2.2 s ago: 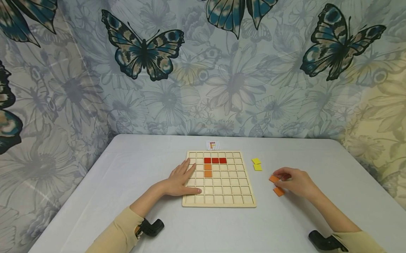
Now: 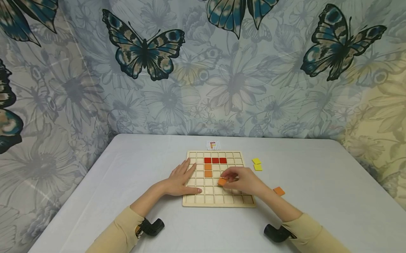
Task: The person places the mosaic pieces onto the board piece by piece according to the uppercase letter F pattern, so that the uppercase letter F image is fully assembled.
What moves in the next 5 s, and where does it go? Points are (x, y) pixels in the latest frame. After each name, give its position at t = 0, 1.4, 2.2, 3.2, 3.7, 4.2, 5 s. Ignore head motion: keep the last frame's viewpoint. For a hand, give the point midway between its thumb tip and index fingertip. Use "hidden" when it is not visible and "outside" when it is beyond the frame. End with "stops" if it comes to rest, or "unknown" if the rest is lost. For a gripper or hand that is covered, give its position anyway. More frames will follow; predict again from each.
orange square tile: (223, 182) (209, 181) stops
orange square tile: (279, 191) (279, 191) (279, 191) (269, 189) (265, 188) (264, 187) (261, 186)
right hand: (228, 183) (215, 182) (232, 181) (277, 189) (269, 187) (271, 189) (267, 187)

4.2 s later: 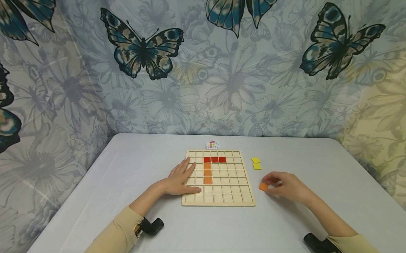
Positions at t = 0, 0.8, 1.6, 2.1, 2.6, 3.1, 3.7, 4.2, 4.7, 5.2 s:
orange square tile: (263, 186) (260, 185) (238, 185) (223, 189) (214, 189) (209, 189) stops
right hand: (270, 188) (266, 186) (245, 187) (230, 191) (220, 191) (215, 189) (216, 188) (242, 168) (259, 162) (258, 162)

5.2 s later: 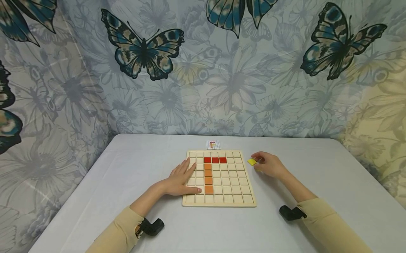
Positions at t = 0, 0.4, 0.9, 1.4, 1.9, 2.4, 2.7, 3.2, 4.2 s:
yellow square tile: (252, 162) (252, 161) (249, 162) (241, 163) (230, 166) (222, 171) (219, 173) stops
right hand: (259, 162) (258, 162) (256, 162) (247, 163) (237, 167) (229, 172) (226, 174) (225, 173) (250, 168)

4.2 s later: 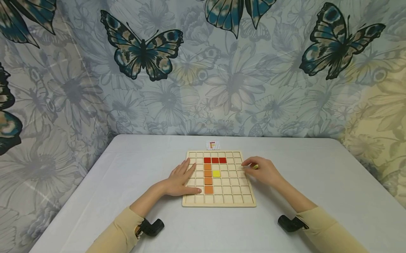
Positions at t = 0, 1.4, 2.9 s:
right hand: (250, 168) (262, 168) unknown

